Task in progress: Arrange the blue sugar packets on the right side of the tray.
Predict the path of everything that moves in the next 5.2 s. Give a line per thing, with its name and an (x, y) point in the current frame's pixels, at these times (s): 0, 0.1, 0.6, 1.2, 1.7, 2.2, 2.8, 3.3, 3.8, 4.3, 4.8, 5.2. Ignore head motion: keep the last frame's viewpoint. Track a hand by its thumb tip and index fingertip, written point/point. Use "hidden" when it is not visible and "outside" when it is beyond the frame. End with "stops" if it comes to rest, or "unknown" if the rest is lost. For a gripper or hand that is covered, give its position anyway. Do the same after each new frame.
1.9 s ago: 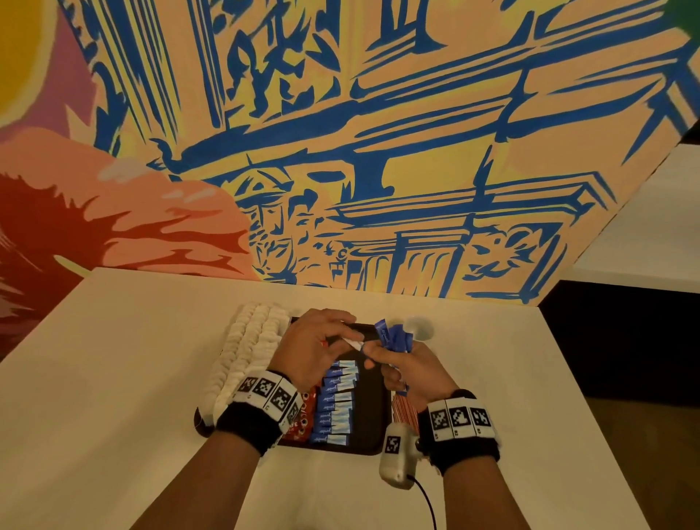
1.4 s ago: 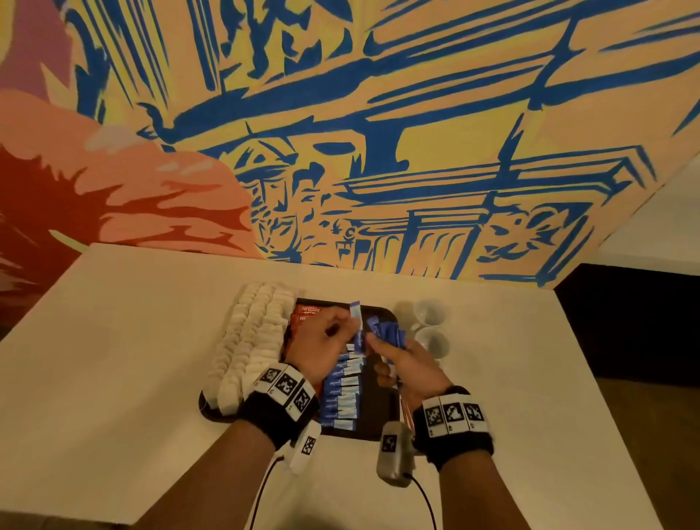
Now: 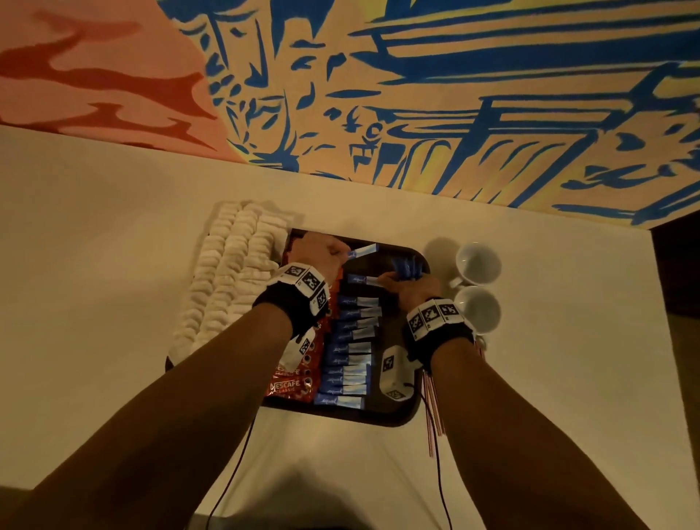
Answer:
bunch of blue sugar packets: (407, 268) (405, 269) (390, 275) (399, 264) (413, 275) (445, 338) (507, 330) (496, 319) (553, 322) (498, 340) (487, 322) (499, 278)
blue sugar packet: (363, 251) (368, 256) (364, 285) stops
blue sugar packet: hidden hidden hidden hidden (384, 271) (388, 334) (387, 355) (386, 350) (395, 339) (396, 358) (391, 352) (377, 270)
blue sugar packet: hidden hidden hidden hidden hidden hidden (415, 319) (413, 305) (457, 302) (414, 342) (407, 336) (416, 283)
left hand: (346, 252)/(349, 252) (351, 259)/(353, 257) (349, 271)/(358, 277) (357, 258)/(363, 260) (379, 276)/(381, 252) (377, 337)/(391, 324) (357, 348)/(367, 317) (361, 335)/(360, 329) (351, 335)/(335, 280) (367, 346)/(375, 325) (375, 342)/(381, 324) (332, 259)/(342, 258)
right hand: (381, 278)/(386, 280) (379, 279)/(384, 280) (377, 287)/(388, 290) (382, 269)/(386, 278) (388, 277)/(383, 299) (400, 333)/(388, 347) (451, 334)/(435, 341) (448, 317)/(432, 314) (486, 315)/(470, 317) (436, 341)/(429, 351) (425, 334)/(421, 338) (456, 294)/(441, 279)

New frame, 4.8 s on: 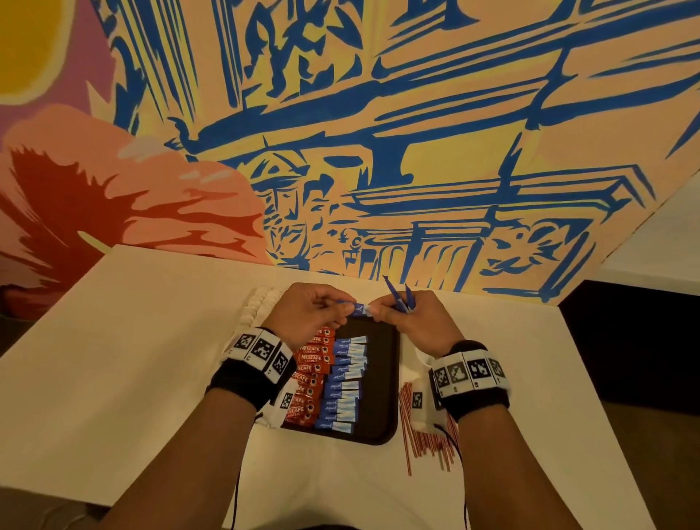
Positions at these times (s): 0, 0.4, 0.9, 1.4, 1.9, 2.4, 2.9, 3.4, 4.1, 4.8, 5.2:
bunch of blue sugar packets: (400, 298) (417, 296) (385, 311) (375, 320) (374, 325) (385, 295) (383, 286) (351, 286) (390, 316) (384, 313) (373, 318)
blue sugar packet: (357, 309) (353, 287) (337, 303) (351, 322) (355, 329) (352, 329) (352, 329) (352, 329) (352, 329) (352, 329) hidden
blue sugar packet: (366, 311) (376, 304) (356, 321) (357, 333) (354, 338) hidden hidden hidden hidden hidden hidden
blue sugar packet: hidden hidden hidden hidden hidden hidden hidden (328, 280) (307, 299) (333, 309) (351, 313)
left hand: (350, 307)/(353, 302) (331, 285)/(336, 283) (320, 303)/(328, 307) (341, 317)/(346, 318) (341, 328)/(345, 327) (354, 295)/(358, 296) (360, 262)/(365, 261) (309, 270)/(317, 263) (282, 308)/(287, 303) (321, 309)/(322, 310) (339, 312)/(345, 311)
right hand: (373, 305)/(373, 311) (396, 306)/(389, 300) (369, 318)/(370, 324) (361, 330)/(360, 329) (366, 333)/(368, 333) (378, 295)/(367, 300) (371, 283)/(360, 280) (329, 279)/(320, 276) (367, 318)/(356, 304) (369, 321)/(366, 319) (367, 323)/(366, 317)

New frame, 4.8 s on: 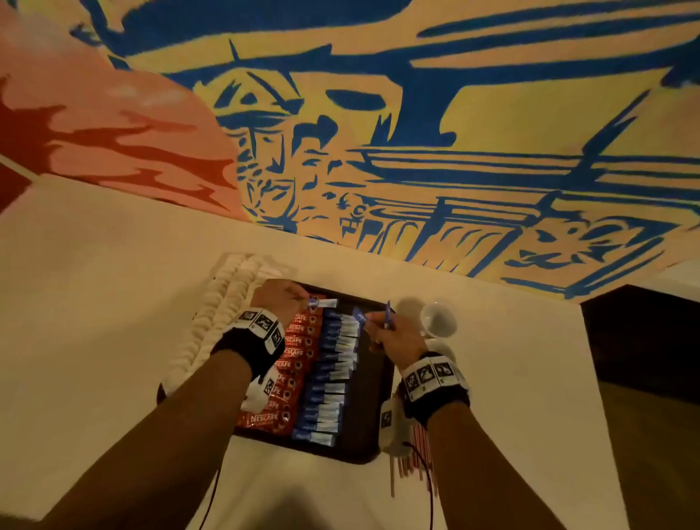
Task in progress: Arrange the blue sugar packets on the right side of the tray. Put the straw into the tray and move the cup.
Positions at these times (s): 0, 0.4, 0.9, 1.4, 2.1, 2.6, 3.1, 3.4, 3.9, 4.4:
bunch of blue sugar packets: (386, 317) (370, 313) (370, 297) (369, 297) (351, 306) (350, 310) stops
blue sugar packet: (322, 303) (344, 302) (344, 308) hidden hidden hidden hidden hidden hidden hidden
bundle of red straws: (412, 448) (412, 448) (412, 448) (412, 448) (412, 448) (412, 448) (412, 448) (412, 448) (412, 448) (423, 427)
left hand: (307, 301)/(308, 303) (329, 298)/(337, 299) (343, 293)/(346, 294) (335, 300)/(339, 298) (333, 302)/(342, 297) (330, 300)/(338, 304) (327, 300)/(334, 297) (336, 300)/(338, 302) (366, 445)/(364, 458) (421, 464)/(396, 429)
right hand: (366, 323)/(362, 322) (362, 318)/(362, 311) (357, 303)/(358, 299) (372, 302)/(365, 294) (360, 305)/(359, 298) (359, 313)/(363, 309) (371, 312)/(370, 304) (389, 325)/(386, 320) (455, 461)/(464, 455) (433, 413)/(449, 417)

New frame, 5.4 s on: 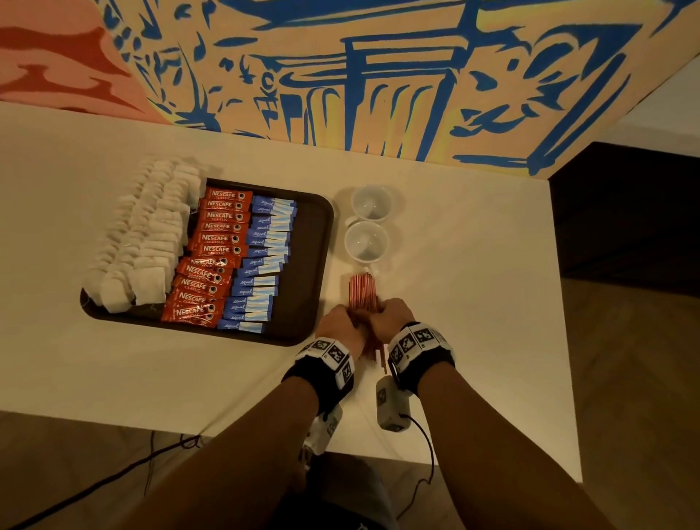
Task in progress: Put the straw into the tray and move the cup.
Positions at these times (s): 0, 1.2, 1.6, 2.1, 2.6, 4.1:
bundle of red straws: (363, 306) (402, 326) (414, 331) (397, 333) (388, 327) (342, 308)
left hand: (366, 321)/(355, 316) (365, 312)/(358, 301) (368, 311)/(360, 304) (368, 319)/(353, 308) (377, 327)/(376, 331) (309, 286)/(309, 279)
right hand: (357, 312)/(365, 314) (396, 314)/(387, 328) (405, 312)/(397, 329) (391, 319)/(384, 329) (370, 306)/(381, 322) (324, 296)/(326, 297)

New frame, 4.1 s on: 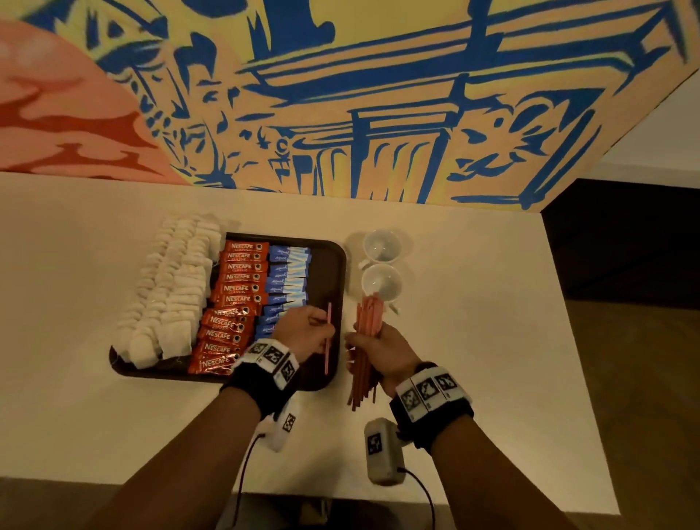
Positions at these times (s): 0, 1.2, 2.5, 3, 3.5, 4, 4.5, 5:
bundle of red straws: (365, 350) (330, 281) (323, 306) stops
single red straw: hidden hidden hidden hidden (348, 326) (350, 338) (324, 340) hidden
left hand: (331, 330)/(330, 323) (315, 282)/(311, 291) (300, 294)/(307, 277) (299, 298)/(304, 283) (301, 295)/(301, 282) (318, 306)/(302, 300) (321, 309)/(307, 308) (307, 302)/(297, 304)
right hand: (348, 339)/(350, 340) (327, 272)/(341, 271) (311, 310)/(325, 302) (303, 311)/(328, 299) (346, 332)/(363, 330) (344, 333)/(352, 345) (326, 329)/(325, 340) (327, 334)/(338, 332)

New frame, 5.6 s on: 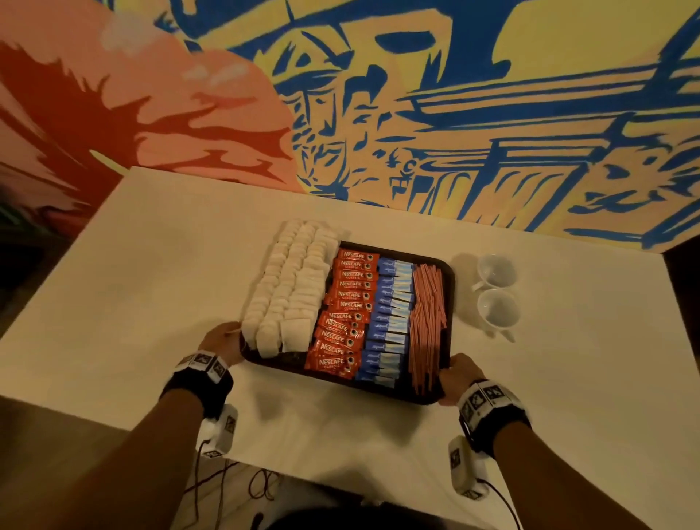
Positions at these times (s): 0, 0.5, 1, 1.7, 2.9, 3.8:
dark serving tray with packets: (350, 316) (344, 271) (347, 254) stops
white cup: (497, 272) (497, 272) (497, 272) (495, 271) (286, 204) (254, 192)
white cup: (498, 309) (498, 309) (498, 309) (496, 309) (361, 249) (245, 225)
left hand: (244, 340)/(244, 333) (251, 299)/(250, 290) (247, 286)/(250, 272) (473, 290)/(472, 284) (268, 219)/(273, 228) (232, 200)/(230, 197)
right hand: (435, 377)/(442, 378) (426, 323)/(424, 320) (428, 301)/(424, 300) (506, 333)/(511, 334) (381, 268)/(381, 282) (245, 243)/(250, 248)

